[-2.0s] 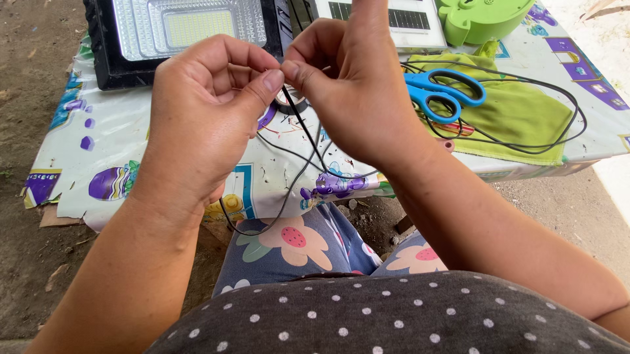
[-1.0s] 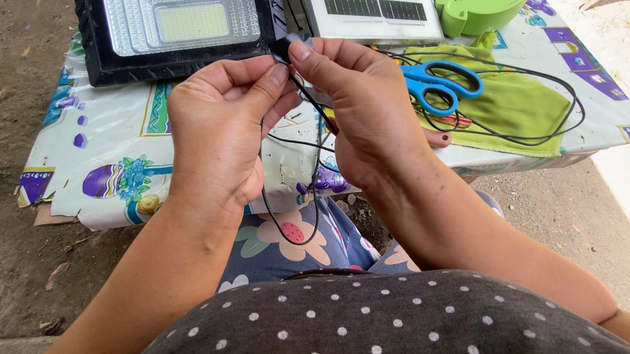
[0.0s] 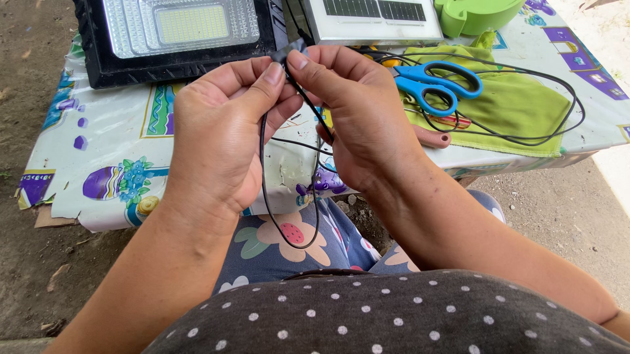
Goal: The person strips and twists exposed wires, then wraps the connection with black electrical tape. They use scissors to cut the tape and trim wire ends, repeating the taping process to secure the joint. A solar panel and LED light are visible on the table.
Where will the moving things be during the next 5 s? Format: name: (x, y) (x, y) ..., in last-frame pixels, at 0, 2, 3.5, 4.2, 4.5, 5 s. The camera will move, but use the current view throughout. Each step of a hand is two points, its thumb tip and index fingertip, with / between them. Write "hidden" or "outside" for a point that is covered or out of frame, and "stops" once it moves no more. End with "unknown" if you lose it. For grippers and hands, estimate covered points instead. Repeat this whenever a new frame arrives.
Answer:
thin black cable: (310, 105) (306, 107) (301, 118) (307, 123) (296, 121) (297, 130)
short strip of black tape: (289, 51) (288, 51) (290, 64) (302, 77) (279, 68) (277, 73)
left hand: (274, 67)/(282, 67) (267, 53)/(275, 61) (276, 72)/(281, 85) (280, 83)/(276, 85) (267, 77)/(271, 83) (279, 86)/(274, 84)
right hand: (301, 62)/(301, 71) (313, 46)/(320, 23) (301, 77)/(305, 65) (297, 57)/(300, 78) (296, 68)/(290, 38) (283, 76)/(288, 67)

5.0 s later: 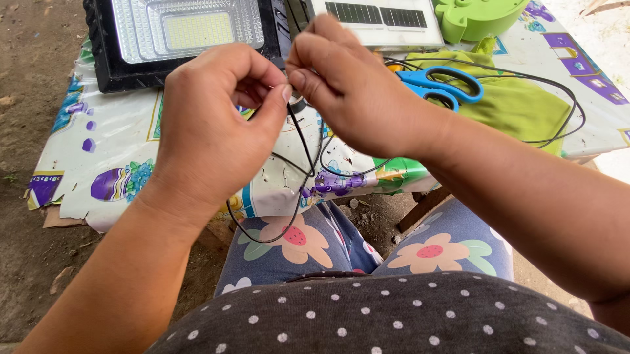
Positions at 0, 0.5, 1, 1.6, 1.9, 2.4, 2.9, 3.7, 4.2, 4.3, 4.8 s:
thin black cable: (299, 131) (291, 125) (285, 133) (283, 129) (286, 131) (284, 131) (269, 123) (279, 149) (281, 153) stops
blue-handled scissors: (411, 84) (411, 84) (411, 84) (411, 84) (411, 84) (411, 84) (396, 80) (320, 148) (309, 151) stops
short strip of black tape: (281, 75) (279, 80) (290, 74) (276, 75) (271, 75) (262, 74) (253, 74) hidden hidden hidden hidden
left hand: (283, 87)/(277, 85) (263, 82)/(272, 88) (273, 95)/(272, 100) (269, 87)/(270, 86) (272, 90)/(272, 92) (264, 87)/(264, 90) (241, 82)/(245, 83) (236, 80)/(238, 84) (249, 91)/(254, 98) (251, 93)/(256, 100) (257, 92)/(263, 99)
right hand: (287, 78)/(291, 69) (292, 104)/(289, 74) (296, 86)/(296, 80) (287, 85)/(284, 57) (286, 92)/(293, 77) (391, 58)/(393, 48) (440, 94)/(424, 70) (384, 169)/(346, 171) (353, 171)/(320, 168) (352, 172)/(321, 171) (360, 156)/(331, 164)

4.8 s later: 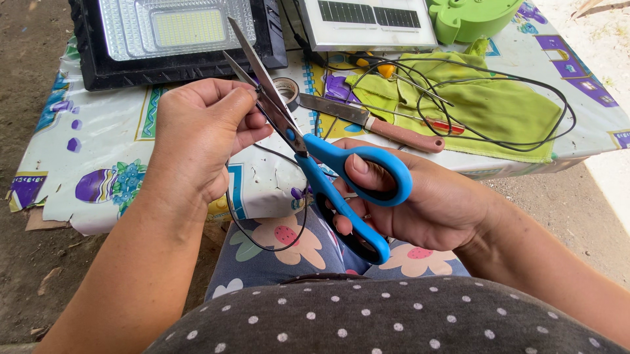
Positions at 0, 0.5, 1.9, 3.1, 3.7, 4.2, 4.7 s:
thin black cable: (279, 154) (278, 154) (268, 128) (212, 138) (218, 149) (221, 149) (220, 143)
blue-handled scissors: (302, 149) (299, 149) (327, 114) (298, 127) (297, 129) (293, 131) (299, 127)
short strip of black tape: hidden hidden (251, 74) (236, 70) (243, 73) (241, 72) (235, 90)
left hand: (253, 91)/(259, 98) (258, 94)/(264, 99) (241, 85)/(252, 97) (210, 83)/(224, 99) (223, 95)/(240, 103) (224, 90)/(238, 107) (221, 94)/(232, 102)
right hand: (356, 156)/(327, 165) (353, 161)/(325, 169) (339, 161)/(328, 122) (322, 212)/(317, 123) (327, 205)/(316, 123) (315, 211)/(312, 123) (316, 199)/(305, 132)

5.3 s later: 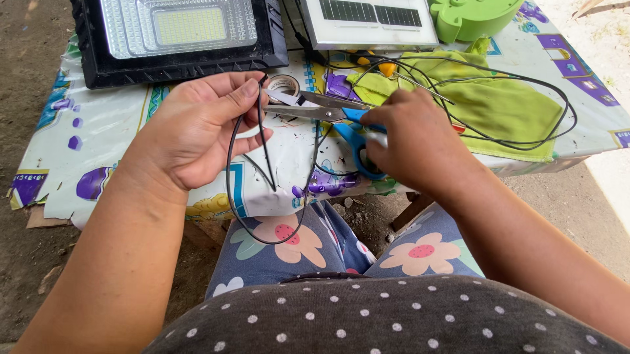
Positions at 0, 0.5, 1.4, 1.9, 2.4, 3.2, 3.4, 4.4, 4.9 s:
thin black cable: (262, 130) (283, 141) (284, 135) (273, 139) (268, 144) (256, 142) (246, 138) (174, 141) (146, 175)
blue-handled scissors: (340, 116) (365, 168) stops
roll of black electrical tape: (282, 88) (282, 88) (282, 88) (282, 88) (282, 88) (282, 88) (282, 88) (277, 91) (268, 62)
short strip of black tape: (263, 79) (268, 81) (277, 84) (266, 90) (260, 92) (252, 94) (241, 88) (164, 97) (111, 133)
left hand: (254, 84)/(266, 82) (282, 97)/(271, 63) (274, 91)/(276, 89) (265, 97)/(266, 97) (267, 99)/(274, 103) (248, 98)/(254, 104) (236, 99)/(240, 94) (191, 123)/(181, 117) (170, 174)/(149, 159)
right hand: (369, 141)/(360, 116) (282, 85)/(285, 90) (295, 74)/(301, 76) (289, 88)/(286, 73) (289, 93)/(285, 91) (342, 25)/(328, 23) (363, 47)/(360, 44) (304, 79)/(315, 76) (302, 47)/(304, 39)

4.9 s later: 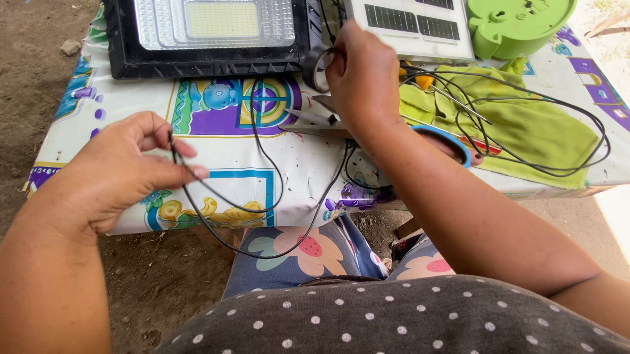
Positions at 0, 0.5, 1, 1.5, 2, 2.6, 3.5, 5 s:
thin black cable: (207, 187) (211, 230) stops
blue-handled scissors: (340, 131) (340, 131) (340, 131) (340, 131) (340, 131) (340, 131) (340, 131) (377, 124)
roll of black electrical tape: (318, 69) (330, 56) (314, 75) (306, 85) (307, 84) (314, 98) (345, 105) (249, 127)
short strip of black tape: (171, 139) (161, 175) (161, 175) (161, 175) (161, 175) (161, 175) (161, 175) hidden
left hand: (193, 171)/(173, 154) (120, 203)/(103, 145) (342, 90)/(322, 77) (320, 111)/(310, 90) (317, 117)/(316, 88) (325, 132)/(314, 103) (336, 102)/(346, 72) (249, 113)/(239, 81)
right hand: (338, 51)/(342, 44) (337, 64)/(349, 62) (335, 93)/(336, 76) (334, 76)/(334, 74) (335, 76)/(333, 75) (347, 86)/(356, 83) (366, 62)/(362, 71) (411, 147)/(400, 108)

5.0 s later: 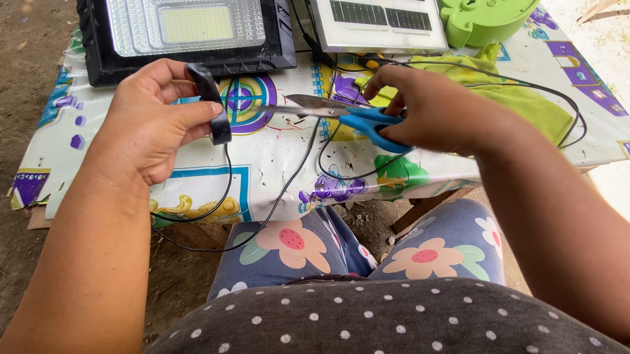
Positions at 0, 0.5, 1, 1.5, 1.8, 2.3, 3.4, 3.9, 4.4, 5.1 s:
thin black cable: (172, 218) (172, 218) (172, 218) (172, 218) (172, 218) (172, 218) (172, 218) (146, 207) (252, 66) (366, 86)
blue-handled scissors: (346, 114) (346, 115) (350, 112) (342, 110) (342, 112) (352, 108) (401, 119) stops
roll of black electrical tape: (219, 123) (211, 132) (213, 136) (230, 139) (233, 139) (236, 130) (262, 144) (262, 144) (262, 144) hidden
short strip of black tape: hidden hidden hidden hidden hidden hidden hidden (97, 178) (233, 34) hidden
short strip of black tape: (202, 79) (202, 84) (208, 84) (232, 85) (235, 85) (238, 61) (259, 80) (251, 78) (241, 75) outside
left hand: (219, 110)/(207, 79) (210, 118)/(205, 89) (215, 122)/(212, 88) (233, 126)/(236, 90) (236, 126)/(238, 89) (242, 125)/(238, 63) (176, 140)/(139, 94) (133, 189)/(110, 158) (222, 58)/(213, 40) (310, 37)/(313, 26)
right hand: (382, 135)/(370, 97) (399, 147)/(372, 117) (405, 138)/(379, 112) (399, 133)/(373, 112) (400, 135)/(373, 113) (400, 132)/(380, 107) (267, 79)/(273, 79) (195, 163)/(190, 78) (257, 74)/outside outside

